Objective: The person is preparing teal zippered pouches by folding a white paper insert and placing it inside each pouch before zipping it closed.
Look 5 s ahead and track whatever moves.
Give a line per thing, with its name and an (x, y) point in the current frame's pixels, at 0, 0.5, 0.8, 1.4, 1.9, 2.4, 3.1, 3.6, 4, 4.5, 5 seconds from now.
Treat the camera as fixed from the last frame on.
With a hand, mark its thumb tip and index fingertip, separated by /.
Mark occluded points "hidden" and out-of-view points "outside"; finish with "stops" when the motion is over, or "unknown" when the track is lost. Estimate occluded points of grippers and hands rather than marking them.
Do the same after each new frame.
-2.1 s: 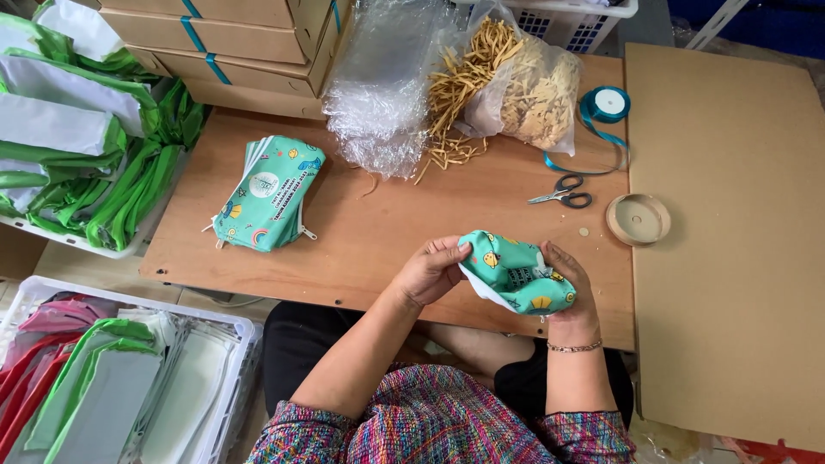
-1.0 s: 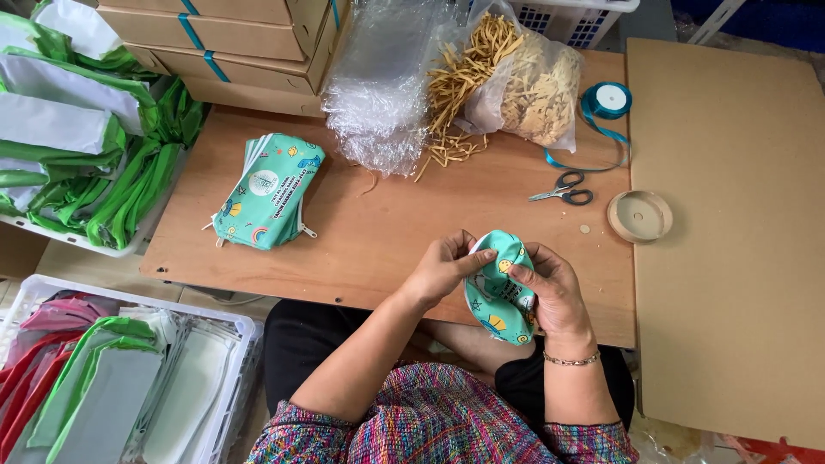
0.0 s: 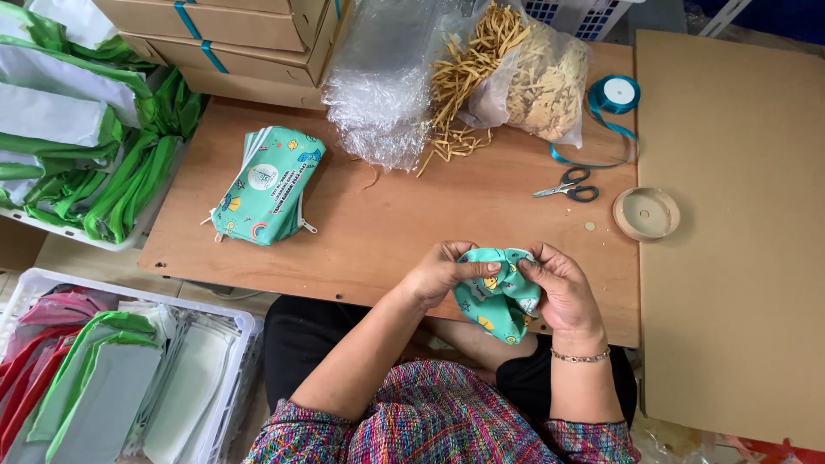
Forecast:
left hand: (502, 269)/(488, 268) (505, 276)/(497, 274) (501, 264)/(491, 266) (512, 284)/(495, 274) (500, 279)/(490, 276) (503, 282)/(493, 275) (503, 282)/(493, 277) (502, 280)/(496, 282) (509, 290)/(499, 280) (512, 277)/(511, 277) (516, 289)/(510, 275)
right hand: (522, 261)/(524, 260) (541, 261)/(535, 260) (525, 261)/(521, 254) (517, 276)/(523, 252) (528, 279)/(516, 246) (532, 263)/(525, 248) (512, 291)/(512, 260) (532, 292)/(530, 255) (543, 265)/(533, 236) (530, 267)/(535, 244) (523, 259)/(533, 238)

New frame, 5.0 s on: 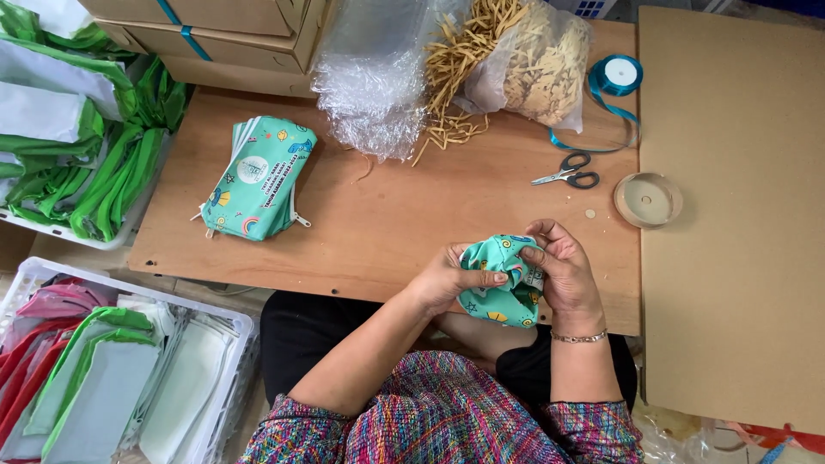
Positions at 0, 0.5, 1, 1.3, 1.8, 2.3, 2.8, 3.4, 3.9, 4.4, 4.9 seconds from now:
left hand: (513, 280)/(507, 267) (517, 275)/(510, 262) (519, 282)/(512, 265) (515, 278)/(506, 258) (509, 269)/(504, 256) (508, 265)/(505, 254) (513, 281)/(506, 262) (515, 280)/(510, 257) (511, 289)/(502, 264) (506, 288)/(501, 261) (504, 283)/(501, 264)
right hand: (519, 249)/(529, 228) (516, 245)/(528, 227) (515, 242)/(527, 226) (511, 252)/(513, 222) (506, 242)/(516, 218) (511, 241)/(517, 219) (509, 247)/(518, 221) (506, 244)/(518, 222) (508, 282)/(512, 248) (511, 280)/(510, 244) (510, 269)/(515, 237)

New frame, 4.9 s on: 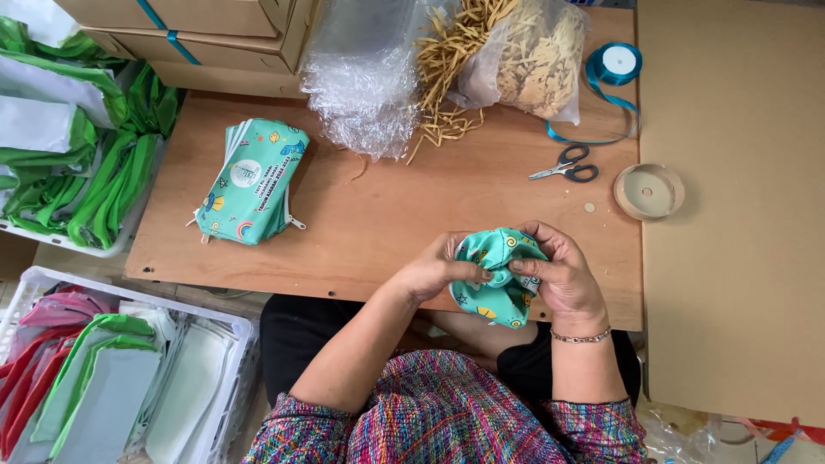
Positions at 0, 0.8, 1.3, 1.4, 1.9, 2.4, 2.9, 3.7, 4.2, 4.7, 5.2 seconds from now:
teal patterned zippered pouch: (496, 275) (501, 278) (489, 272) (483, 256) (481, 254) (498, 237) (495, 244) (519, 257) (494, 231) (508, 247) (490, 246)
left hand: (499, 282)/(497, 263) (513, 283)/(501, 264) (501, 263)/(495, 261) (491, 240)/(485, 242) (456, 208)/(447, 232) (484, 258)/(481, 231) (459, 225)/(454, 238) (496, 291)/(488, 293) (458, 226)/(463, 215) (486, 264)/(471, 263) (462, 248)/(446, 261)
right hand: (507, 268)/(511, 235) (508, 282)/(509, 232) (516, 269)/(515, 222) (515, 244)/(525, 210) (510, 245)/(511, 259) (547, 227)/(544, 238) (563, 227)/(556, 246) (591, 236)/(587, 250) (551, 246)/(520, 242) (508, 250)/(511, 254) (510, 261)/(497, 254)

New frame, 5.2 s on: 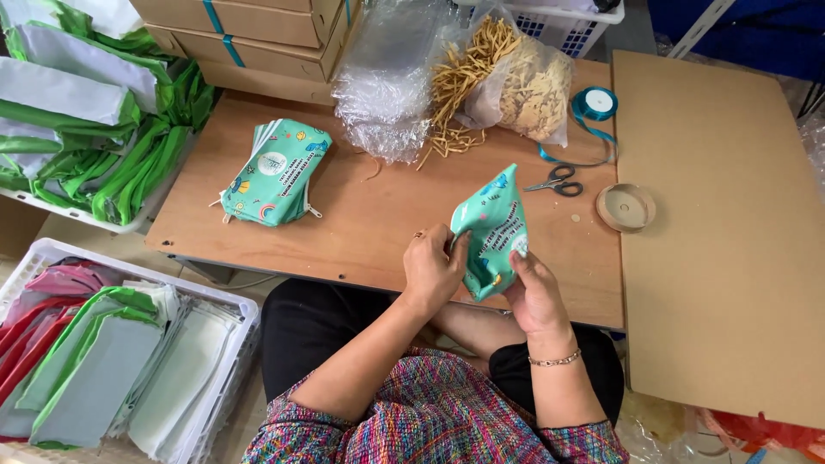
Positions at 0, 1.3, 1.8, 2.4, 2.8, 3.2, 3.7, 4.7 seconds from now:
teal patterned zippered pouch: (491, 235) (488, 227) (485, 220) (482, 222) (485, 219) (488, 245) (467, 234) (476, 255)
left hand: (466, 237)/(450, 249) (476, 253)/(465, 254) (482, 239)/(467, 245) (476, 244)/(460, 246) (475, 244)/(470, 241) (470, 244)/(468, 247) (470, 238)/(461, 244) (475, 207)/(464, 212)
right hand: (510, 243)/(498, 241) (506, 244)/(506, 243) (498, 236)/(499, 235) (485, 243)/(493, 236) (486, 245)/(489, 236) (499, 238)/(501, 235) (477, 247)/(483, 246) (501, 221)/(499, 234)

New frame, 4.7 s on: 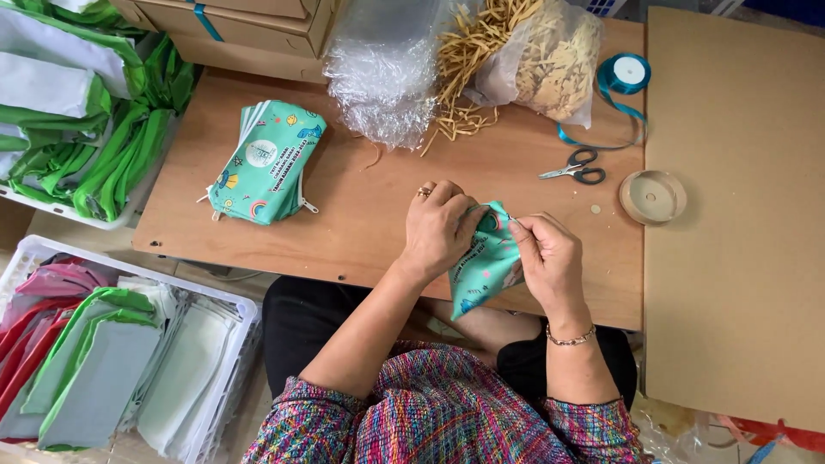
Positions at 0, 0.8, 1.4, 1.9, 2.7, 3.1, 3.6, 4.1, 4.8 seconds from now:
teal patterned zippered pouch: (485, 258) (481, 259) (488, 268) (483, 262) (524, 210) (517, 215) (520, 220) (502, 213) (505, 219)
left hand: (485, 205)/(472, 210) (476, 215)/(463, 233) (487, 223)/(479, 241) (494, 222)/(469, 224) (498, 241)/(512, 228) (499, 234)/(497, 229) (514, 252)/(498, 258) (508, 250)/(509, 248) (505, 246)/(510, 243)
right hand: (513, 221)/(510, 235) (482, 230)/(482, 235) (487, 233)/(491, 224) (510, 229)/(509, 245) (502, 236)/(503, 248) (536, 239)/(546, 235) (509, 244)/(540, 236) (511, 243)/(518, 245) (511, 237)/(519, 239)

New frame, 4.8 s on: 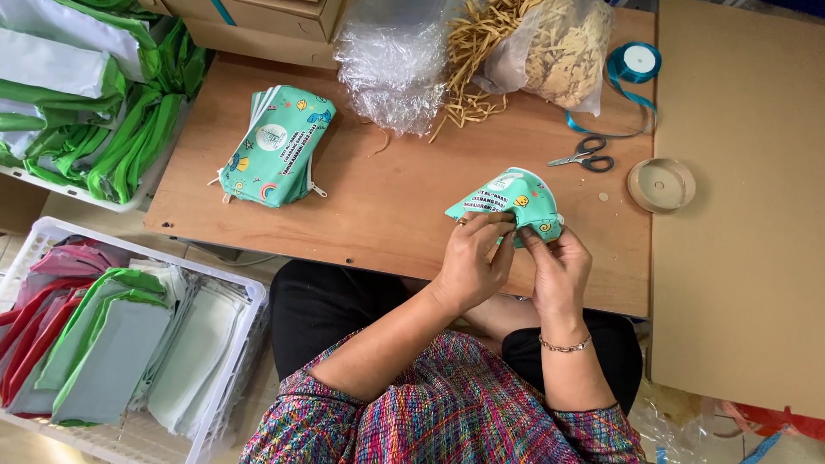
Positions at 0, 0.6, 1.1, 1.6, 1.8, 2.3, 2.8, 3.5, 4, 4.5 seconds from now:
teal patterned zippered pouch: (512, 205) (513, 207) (521, 211) (519, 215) (523, 215) (527, 226) (531, 230) (531, 239) (549, 245) (524, 212)
left hand: (511, 232)/(516, 229) (515, 237)/(514, 228) (511, 231)/(502, 225) (511, 242)/(497, 232) (513, 237)/(507, 224) (499, 203)/(502, 202) (494, 220)/(490, 216) (499, 213)/(491, 237) (482, 200)/(474, 224) (505, 213)/(501, 240)
right hand: (517, 223)/(525, 225) (520, 226)/(523, 224) (522, 223)/(526, 217) (515, 229)/(519, 222) (519, 223)/(522, 220) (508, 251)/(522, 215) (528, 242)/(534, 225) (535, 225)/(568, 185) (595, 198)/(595, 228) (532, 233)/(553, 214)

